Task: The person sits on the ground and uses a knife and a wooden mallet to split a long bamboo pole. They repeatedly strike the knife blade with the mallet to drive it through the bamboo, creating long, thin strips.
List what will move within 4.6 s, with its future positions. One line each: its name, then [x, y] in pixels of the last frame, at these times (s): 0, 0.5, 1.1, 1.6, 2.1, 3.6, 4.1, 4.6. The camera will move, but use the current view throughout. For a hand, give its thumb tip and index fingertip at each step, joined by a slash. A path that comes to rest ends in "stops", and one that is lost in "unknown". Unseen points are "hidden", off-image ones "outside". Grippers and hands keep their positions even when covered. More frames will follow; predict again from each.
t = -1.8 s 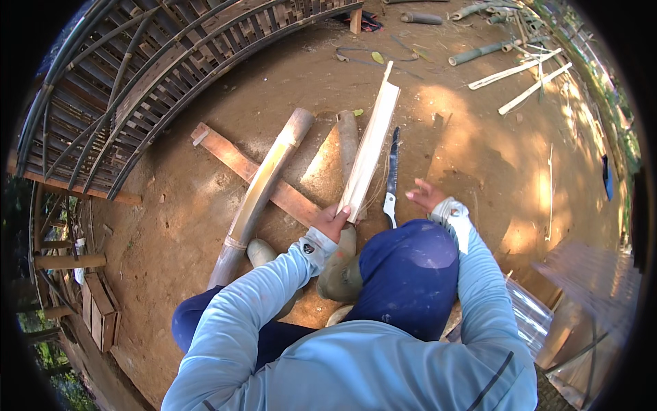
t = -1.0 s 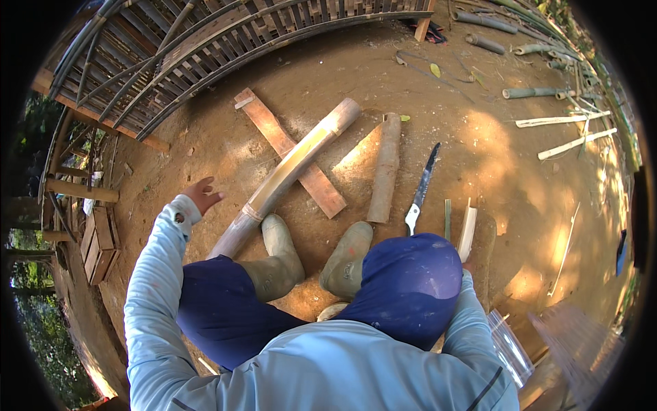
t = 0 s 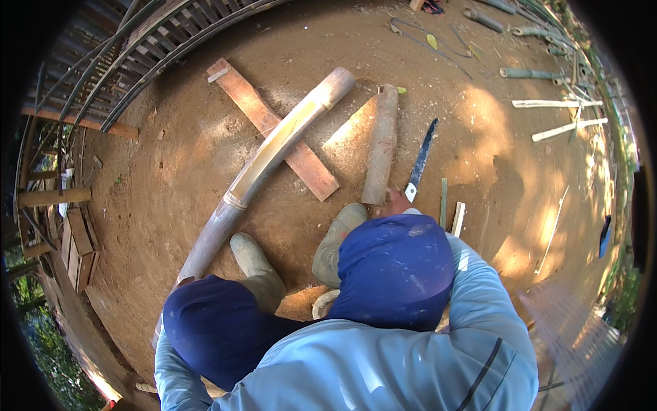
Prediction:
long notched bamboo pole: [235, 201] [215, 196] [205, 205] [190, 222] [170, 210] [201, 214] stops
wooden log mallet: [381, 146] [381, 139] [369, 167] [320, 174] [343, 169] [342, 182] stops
left hand: [192, 276]/[188, 274] [195, 258]/[214, 265] [194, 256]/[207, 255] [193, 264]/[199, 259] [172, 262]/[175, 254] [221, 231]/[203, 207] [216, 230]/[208, 210] [218, 229]/[208, 209]
right hand: [382, 210]/[389, 188] [382, 152]/[415, 137] [382, 176]/[404, 149] [336, 203]/[335, 169] [356, 205]/[365, 179] [356, 223]/[363, 202] [371, 286]/[362, 255] [354, 282]/[336, 250]

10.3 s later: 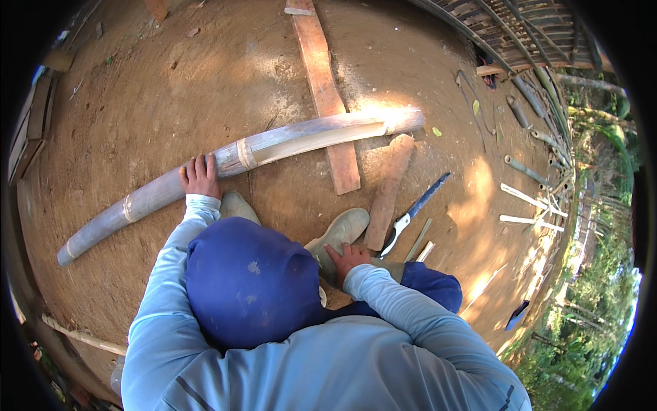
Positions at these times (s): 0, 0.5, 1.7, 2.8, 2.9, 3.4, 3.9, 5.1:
pale split bamboo strip: [424, 254] [424, 254] [426, 272] [431, 252] stops
wooden-handled knife: hidden hidden [396, 278] [382, 272] [405, 266] [514, 201] [429, 198] [317, 96]
left hand: [211, 171]/[211, 154] [211, 171]/[209, 154] [164, 184]/[156, 152] [135, 205]/[128, 167] [176, 211]/[172, 163] [390, 268]/[384, 224] [402, 264]/[380, 245] [288, 122]/[267, 107]
right hand: [337, 276]/[330, 244] [337, 273]/[328, 245] [403, 288]/[407, 289] [354, 280]/[357, 280] [378, 271]/[383, 270] [460, 240]/[473, 222] [363, 268]/[384, 250] [432, 214]/[439, 198]

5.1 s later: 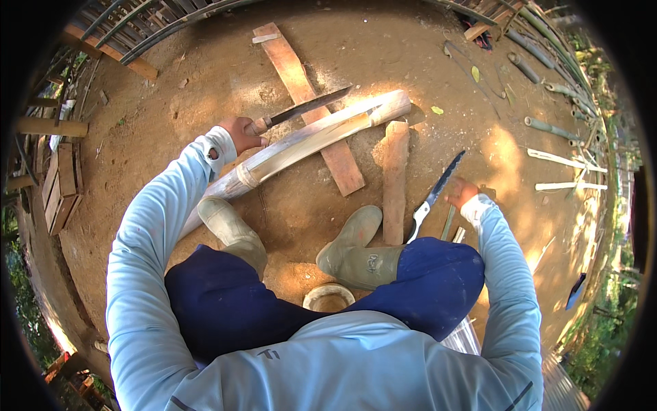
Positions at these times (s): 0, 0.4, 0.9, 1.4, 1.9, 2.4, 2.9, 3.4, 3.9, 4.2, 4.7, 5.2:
wooden log mallet: [394, 183] [396, 179] [393, 180] [393, 180] [393, 180] [393, 180] [393, 180] [393, 180] [393, 183] [397, 184] [390, 201] [382, 200]
wooden-handled knife: [293, 111] [315, 119] [313, 122] [314, 121] [312, 121] [310, 122] [310, 123] [311, 123] [312, 123] [310, 138] [315, 118] [315, 119]
left hand: [265, 143]/[249, 135] [288, 142]/[270, 132] [287, 145]/[268, 134] [286, 144]/[268, 131] [284, 144]/[267, 131] [283, 145]/[267, 132] [282, 146]/[266, 133] [282, 147]/[266, 132] [281, 152]/[269, 138] [279, 158]/[268, 146] [284, 145]/[272, 134] [284, 148]/[272, 134]
right hand: [446, 197]/[452, 179] [388, 189]/[403, 184] [379, 193]/[405, 184] [378, 193]/[404, 185] [377, 194]/[404, 184] [375, 194]/[402, 185] [375, 194]/[403, 185] [383, 195]/[410, 186] [383, 209]/[402, 204] [391, 198]/[393, 201] [387, 210]/[374, 210] [372, 221]/[371, 214]

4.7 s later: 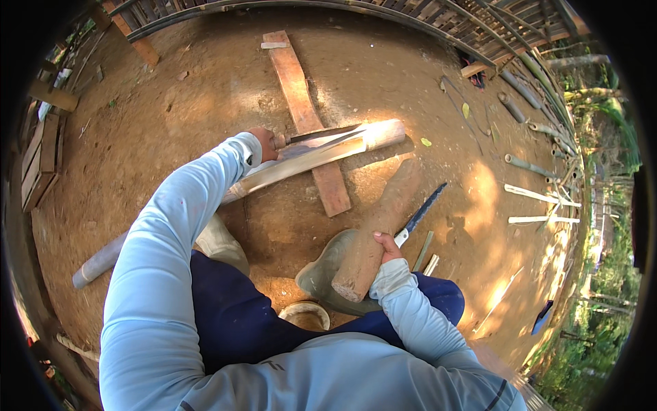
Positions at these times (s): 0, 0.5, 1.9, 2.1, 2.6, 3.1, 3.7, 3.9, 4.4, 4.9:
wooden log mallet: [382, 226] [373, 224] [365, 225] [365, 225] [362, 226] [367, 222] [505, 90] [481, 88] [456, 98] [374, 164]
right hand: [377, 234]/[363, 233] [359, 244]/[358, 237] [353, 242]/[353, 238] [352, 244]/[353, 240] [352, 244]/[353, 240] [352, 242]/[356, 237] [456, 122]/[508, 103] [428, 116]/[494, 102] [431, 144]/[455, 118] [371, 199]/[387, 174]

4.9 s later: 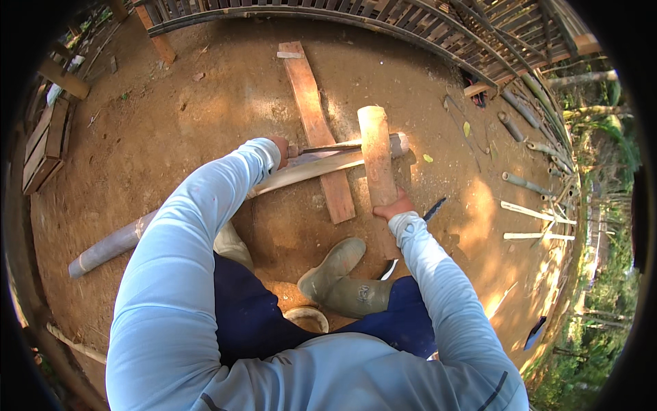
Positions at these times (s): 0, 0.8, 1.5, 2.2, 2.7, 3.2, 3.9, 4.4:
long notched bamboo pole: [257, 187] [257, 187] [243, 183] [244, 187] [238, 186] stops
wooden log mallet: [380, 177] [399, 189] [415, 189] [406, 193] [396, 190] [393, 189] [339, 182] [356, 156]
wooden-handled knife: [321, 149] [320, 156] [326, 169] [290, 147] [283, 150] [279, 152] [282, 155] [279, 158]
left hand: [283, 162]/[277, 152] [297, 170]/[281, 161] [309, 191]/[290, 193] [261, 164]/[246, 160] [254, 163]/[238, 161] [251, 165]/[235, 162] [251, 165]/[237, 155] [248, 179]/[239, 169]
right hand: [375, 209]/[391, 187] [382, 216]/[397, 202] [401, 201]/[407, 196] [389, 209]/[400, 200] [380, 209]/[391, 199] [376, 212]/[388, 201] [336, 211]/[353, 187] [338, 202]/[359, 170]

